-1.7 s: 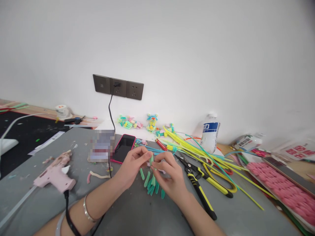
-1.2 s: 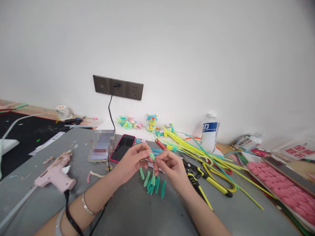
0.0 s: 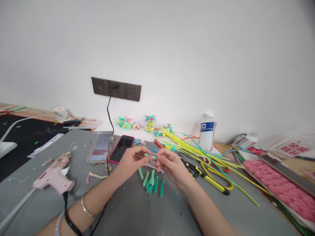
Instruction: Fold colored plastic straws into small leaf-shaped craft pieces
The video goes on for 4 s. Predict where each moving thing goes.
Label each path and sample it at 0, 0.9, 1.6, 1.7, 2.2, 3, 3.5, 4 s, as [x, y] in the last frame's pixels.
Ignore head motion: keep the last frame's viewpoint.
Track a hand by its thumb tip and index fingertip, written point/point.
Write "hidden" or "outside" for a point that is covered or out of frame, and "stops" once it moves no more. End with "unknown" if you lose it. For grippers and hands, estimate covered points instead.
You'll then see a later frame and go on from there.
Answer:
light green folded pipe cleaner: [153, 157] [154, 157] [154, 154] [154, 155] [153, 155] [154, 155] [150, 155] [146, 171]
left hand: [153, 156]/[152, 155] [151, 158]/[155, 160] [149, 155]/[150, 156] [150, 154]/[150, 156] [149, 156]/[151, 157] [151, 156]/[152, 156] [152, 153]/[149, 153] [150, 162]/[148, 162]
right hand: [157, 156]/[157, 157] [156, 153]/[157, 159] [156, 154]/[156, 155] [156, 155]/[156, 155] [157, 155]/[157, 158] [156, 153]/[157, 158] [153, 158]/[155, 164] [161, 153]/[159, 153]

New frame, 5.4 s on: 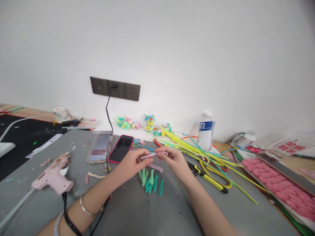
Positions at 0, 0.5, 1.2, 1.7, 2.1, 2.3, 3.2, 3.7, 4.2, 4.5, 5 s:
light green folded pipe cleaner: [144, 175] [144, 175] [144, 175] [144, 175] [144, 175] [144, 175] [149, 158] [151, 163] [151, 164] [151, 166] [152, 167]
pale pink pipe cleaner: [149, 155] [156, 152] [158, 155] [157, 155] [155, 152] [157, 154] [157, 156] [158, 153] [158, 152] [160, 154] [161, 158]
left hand: [152, 158]/[152, 161] [154, 157]/[155, 161] [157, 163]/[154, 171] [155, 162]/[149, 173] [153, 160]/[147, 172] [152, 168]/[140, 174] [153, 158]/[151, 161] [155, 161]/[156, 166] [156, 163]/[154, 168] [156, 167]/[154, 172] [156, 168]/[154, 175]
right hand: [157, 153]/[154, 152] [162, 148]/[163, 147] [165, 149]/[164, 149] [164, 147]/[163, 149] [152, 155]/[153, 160] [155, 153]/[156, 158] [157, 152]/[154, 152] [155, 155]/[154, 154] [155, 156]/[156, 157] [156, 158]/[156, 161] [156, 160]/[156, 163]

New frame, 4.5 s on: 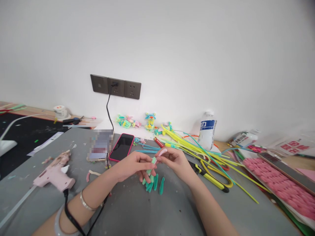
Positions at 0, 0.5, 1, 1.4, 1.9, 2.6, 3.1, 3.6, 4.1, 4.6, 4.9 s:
light green folded pipe cleaner: [152, 165] [152, 166] [152, 164] [151, 163] [146, 158] [147, 172] stops
pale pink pipe cleaner: [160, 153] [162, 157] [162, 160] [162, 164] [157, 162] [152, 166] [152, 165] [152, 161] [150, 158] [149, 154] [149, 153]
left hand: [157, 165]/[154, 171] [157, 167]/[154, 174] [156, 165]/[153, 171] [156, 165]/[153, 171] [152, 160]/[147, 164] [155, 159]/[151, 163] [155, 157]/[149, 163] [152, 152]/[148, 158] [151, 148]/[148, 155] [149, 146]/[147, 154] [148, 146]/[147, 153]

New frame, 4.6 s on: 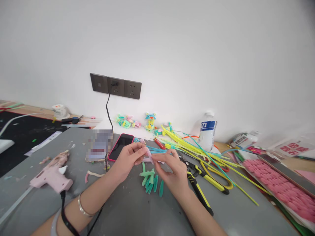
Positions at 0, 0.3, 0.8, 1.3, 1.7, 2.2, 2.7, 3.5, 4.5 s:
pale pink pipe cleaner: [149, 155] [150, 154] [153, 155] [154, 153] [154, 155] [151, 157] [154, 158] [153, 161] [152, 162]
left hand: [149, 147]/[147, 155] [148, 147]/[147, 154] [150, 150]/[147, 155] [153, 156]/[151, 152] [150, 156]/[151, 157] [152, 150]/[156, 158] [155, 157]/[154, 163] [156, 162]/[154, 168] [155, 167]/[153, 174]
right hand: [157, 159]/[152, 160] [157, 159]/[152, 159] [157, 159]/[156, 156] [160, 153]/[159, 152] [159, 154]/[157, 154] [158, 154]/[154, 153] [155, 154]/[154, 156] [154, 158]/[154, 162] [156, 159]/[154, 165]

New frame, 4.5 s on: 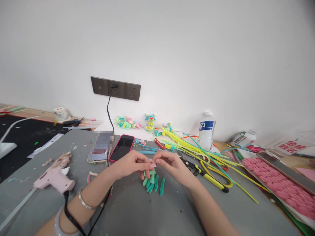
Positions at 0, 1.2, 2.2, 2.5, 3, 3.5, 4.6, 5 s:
pale pink pipe cleaner: hidden hidden [152, 157] [153, 153] [160, 153] [161, 152] [168, 157] [168, 151]
left hand: [155, 166]/[153, 174] [150, 158]/[148, 159] [138, 160]/[142, 161] [144, 156]/[144, 159] [148, 155]/[150, 158] [150, 155]/[150, 158] [151, 156]/[151, 162] [149, 175]/[148, 175]
right hand: [156, 159]/[154, 165] [156, 158]/[157, 161] [161, 151]/[160, 155] [155, 156]/[151, 157] [166, 144]/[164, 154] [166, 144]/[165, 155] [156, 154]/[158, 158] [160, 149]/[160, 149]

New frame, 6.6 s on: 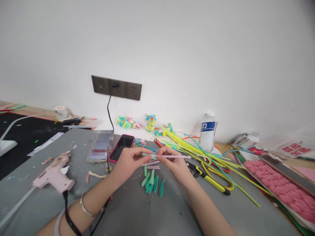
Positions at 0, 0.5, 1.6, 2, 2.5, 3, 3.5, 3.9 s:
light green folded pipe cleaner: [152, 157] [151, 158] [151, 165] [146, 169] [143, 170] hidden hidden hidden
pale pink pipe cleaner: [166, 157] [168, 158] [167, 159] [166, 152] [161, 156] [160, 159] [157, 173] [157, 175]
left hand: [152, 156]/[153, 155] [153, 157]/[152, 157] [154, 166]/[152, 162] [152, 165]/[150, 165] [156, 160]/[153, 164] [159, 171]/[157, 177] [159, 195]/[157, 200] [158, 201]/[153, 204]
right hand: [156, 155]/[159, 158] [156, 160]/[158, 160] [159, 168]/[160, 170] [163, 150]/[162, 153] [154, 160]/[155, 161] [158, 163]/[156, 162] [157, 180]/[156, 178] [157, 184]/[156, 182]

